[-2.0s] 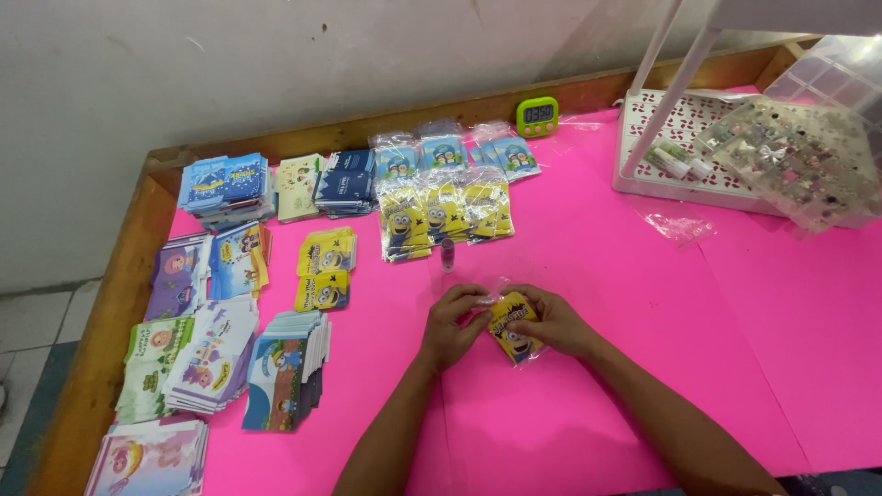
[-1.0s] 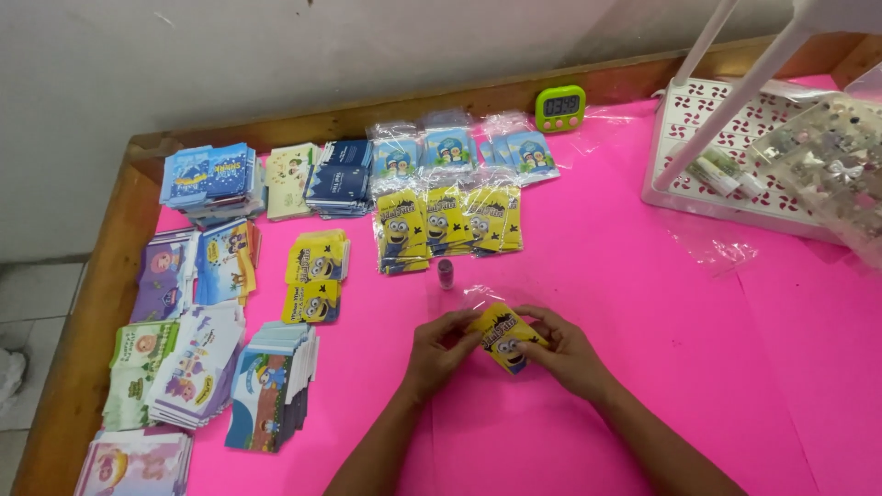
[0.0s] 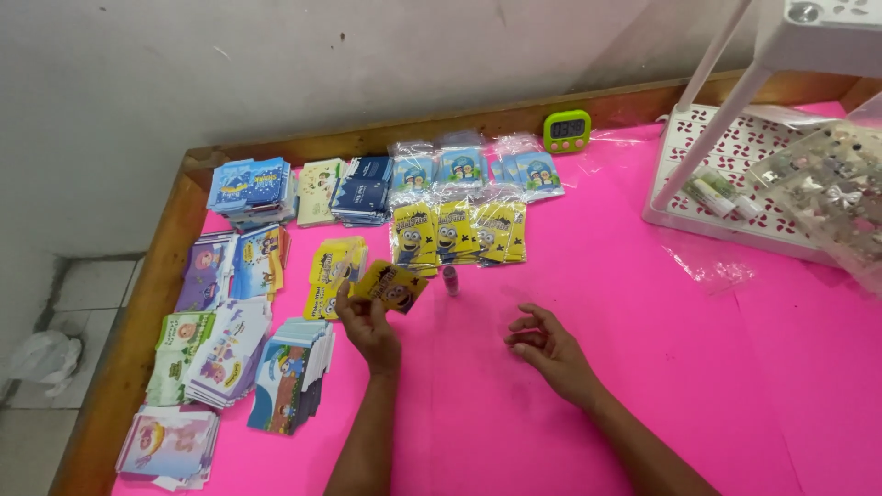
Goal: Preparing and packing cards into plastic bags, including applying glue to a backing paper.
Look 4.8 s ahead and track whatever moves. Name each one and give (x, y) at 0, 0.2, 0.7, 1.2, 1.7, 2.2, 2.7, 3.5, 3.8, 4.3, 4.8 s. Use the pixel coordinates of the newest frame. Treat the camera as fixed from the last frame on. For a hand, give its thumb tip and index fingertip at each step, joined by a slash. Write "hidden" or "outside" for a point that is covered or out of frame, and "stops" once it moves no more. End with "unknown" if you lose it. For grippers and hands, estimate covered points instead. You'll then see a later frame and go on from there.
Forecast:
yellow Minion card in clear bag: (389, 285) (392, 265) (406, 236) (419, 241) (429, 253) (422, 244) (419, 239) (411, 241) stops
left hand: (378, 299)/(346, 280) (381, 279)/(345, 261) (383, 233)/(359, 218) (396, 222)/(379, 209) (413, 242)/(410, 221) (423, 235)/(397, 211) (401, 222)/(377, 205) (376, 251)/(364, 236) (363, 275)/(350, 258) (355, 283)/(355, 277) (371, 276)/(365, 288)

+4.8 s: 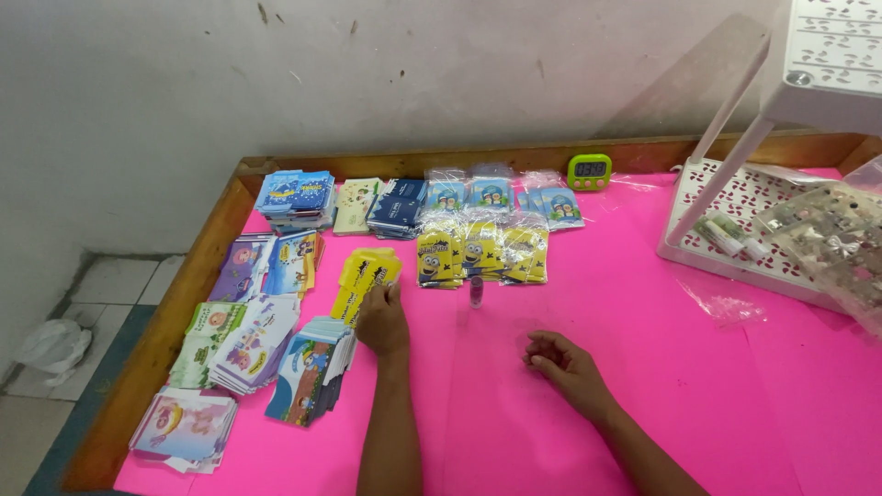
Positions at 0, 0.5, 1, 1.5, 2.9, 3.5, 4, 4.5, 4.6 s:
yellow Minion folding card: (368, 291) (417, 331) (524, 362) (513, 368) stops
purple glue stick: (475, 291) (475, 291) (475, 291) (475, 291) (491, 308) (489, 317) (498, 315) stops
left hand: (396, 285)/(388, 296) (441, 323)/(437, 322) (503, 358)/(516, 352) (490, 343)/(484, 344) (489, 311)/(497, 301) (490, 326)/(493, 312) (498, 324)/(504, 305) (503, 327)/(509, 311) (501, 329)/(509, 314)
right hand: (536, 362)/(529, 335) (537, 363)/(530, 337) (548, 353)/(547, 321) (552, 354)/(557, 328) (559, 355)/(558, 340) (559, 352)/(555, 337) (558, 351)/(552, 338) (557, 356)/(547, 352) (557, 355)/(546, 351)

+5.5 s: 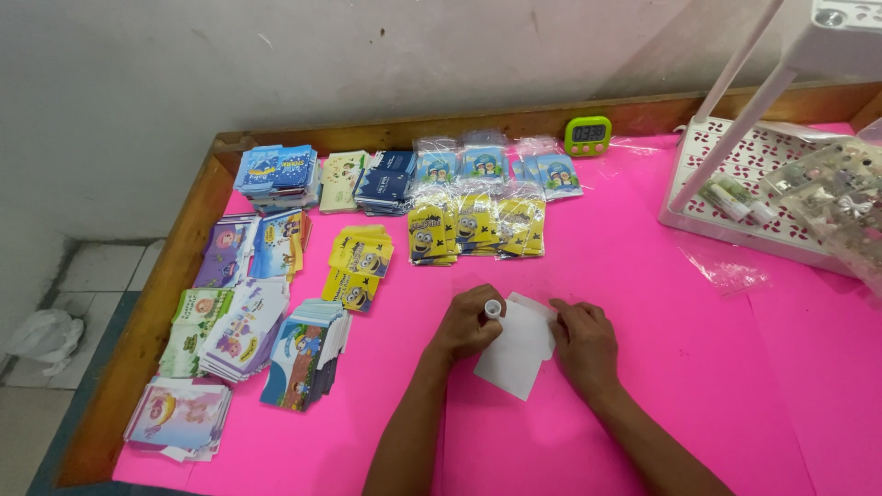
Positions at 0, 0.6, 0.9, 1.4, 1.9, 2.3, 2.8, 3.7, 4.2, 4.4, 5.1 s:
yellow Minion folding card: (517, 346) (511, 355) (519, 364) (518, 366) (518, 365) (519, 365) (519, 366) (518, 369) (520, 371) (521, 371) (510, 357)
purple glue stick: (492, 310) (477, 290) (504, 294) (522, 297) (509, 300) (492, 307) (479, 299) (459, 267) (489, 276) stops
left hand: (491, 324)/(502, 318) (484, 295)/(485, 283) (514, 300)/(505, 283) (530, 308)/(522, 271) (509, 306)/(520, 282) (491, 315)/(506, 292) (479, 313)/(491, 285) (469, 279)/(439, 244) (497, 290)/(480, 248) (497, 290)/(482, 247) (482, 318)/(486, 315)
right hand: (556, 320)/(552, 305) (536, 336)/(537, 324) (530, 333)/(526, 333) (533, 334)/(529, 334) (533, 335)/(529, 334) (531, 338)/(532, 333) (533, 338)/(518, 309) (530, 340)/(516, 323) (529, 342)/(512, 331) (528, 343)/(510, 334) (539, 341)/(520, 322)

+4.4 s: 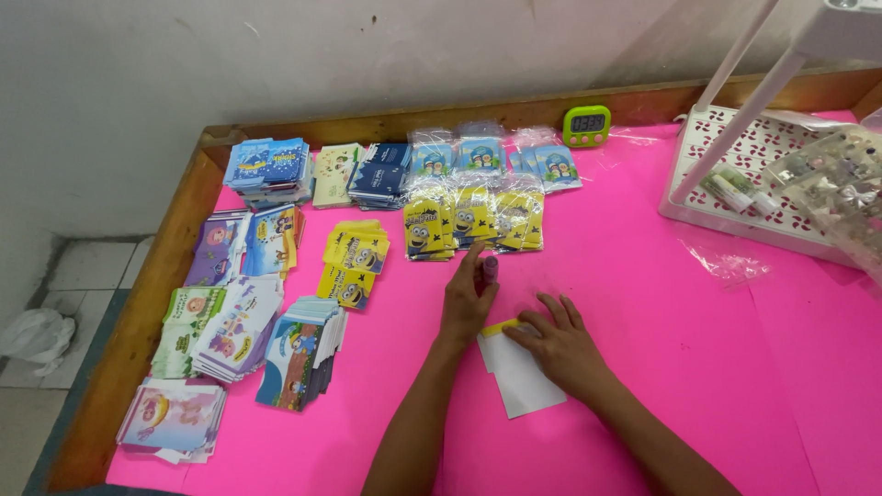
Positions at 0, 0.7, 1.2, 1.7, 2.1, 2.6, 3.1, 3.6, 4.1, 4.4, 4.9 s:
yellow Minion folding card: (521, 366) (511, 353) (508, 352) (506, 357) stops
left hand: (497, 285)/(481, 242) (482, 314)/(485, 310) (482, 322)/(491, 304) (488, 316)/(492, 308) (493, 307)/(495, 306) (489, 315)/(495, 304) (490, 323)/(500, 304) (496, 315)/(499, 305) (496, 322)/(492, 313) (490, 335)/(483, 324) (486, 346)/(486, 341)
right hand: (528, 339)/(510, 330) (539, 336)/(520, 317) (519, 347)/(519, 318) (518, 351)/(514, 320) (518, 353)/(512, 320) (520, 354)/(511, 320) (516, 351)/(508, 314) (514, 352)/(510, 317) (514, 350)/(511, 318) (500, 385)/(510, 320) (502, 390)/(511, 320)

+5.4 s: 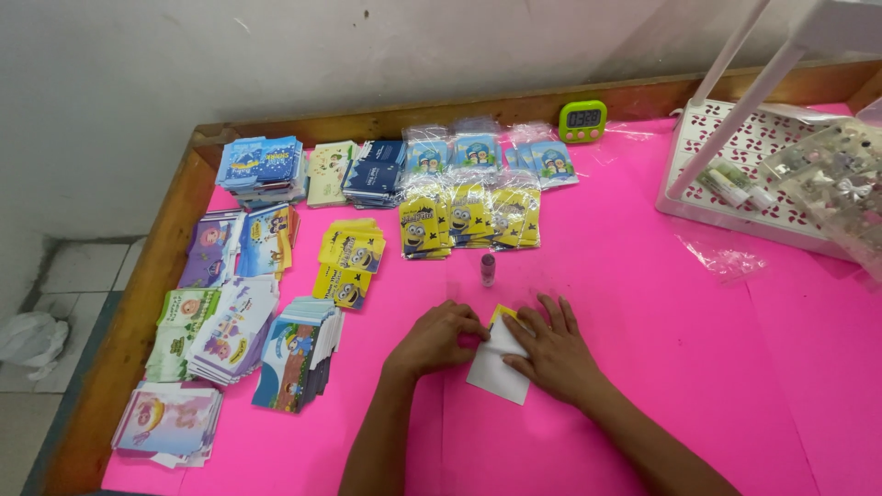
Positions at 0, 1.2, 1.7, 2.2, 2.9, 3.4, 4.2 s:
yellow Minion folding card: (502, 354) (513, 338) (515, 337) (515, 335) (513, 332) (516, 334) (531, 336)
left hand: (468, 351)/(483, 342) (482, 349)/(480, 345) (486, 333)/(482, 330) (491, 332)/(487, 306) (496, 335)/(489, 310) (494, 329)/(491, 310) (508, 334)/(512, 309)
right hand: (505, 359)/(508, 319) (513, 349)/(509, 310) (535, 327)/(523, 293) (529, 332)/(516, 316) (515, 346)/(512, 308) (525, 342)/(520, 296) (533, 333)/(539, 330)

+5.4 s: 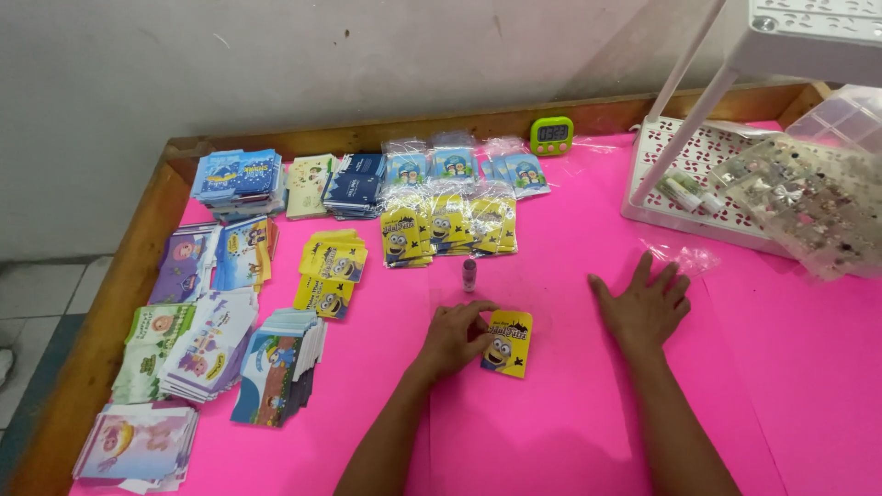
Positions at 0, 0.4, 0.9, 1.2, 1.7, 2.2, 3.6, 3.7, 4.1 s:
yellow Minion folding card: (507, 343) (505, 344) (506, 348) (505, 345) (505, 345) (501, 348) (490, 311) (490, 309) (481, 294)
clear plastic bag: (661, 265) (618, 255) (577, 265) (563, 284) (536, 300) (507, 322) (522, 352) stops
left hand: (489, 339)/(496, 309) (487, 339)/(495, 310) (488, 341)/(502, 310) (486, 338)/(501, 314) (495, 337)/(498, 338) (496, 332)/(493, 335) (478, 323)/(472, 286) (478, 321)/(471, 284) (469, 309)/(452, 279)
right hand: (594, 276)/(649, 256) (598, 281)/(609, 270) (579, 284)/(585, 274) (564, 290)/(565, 284) (541, 307)/(539, 305) (527, 328)/(511, 326) (521, 333)/(521, 315) (519, 333)/(521, 316) (514, 336)/(514, 320)

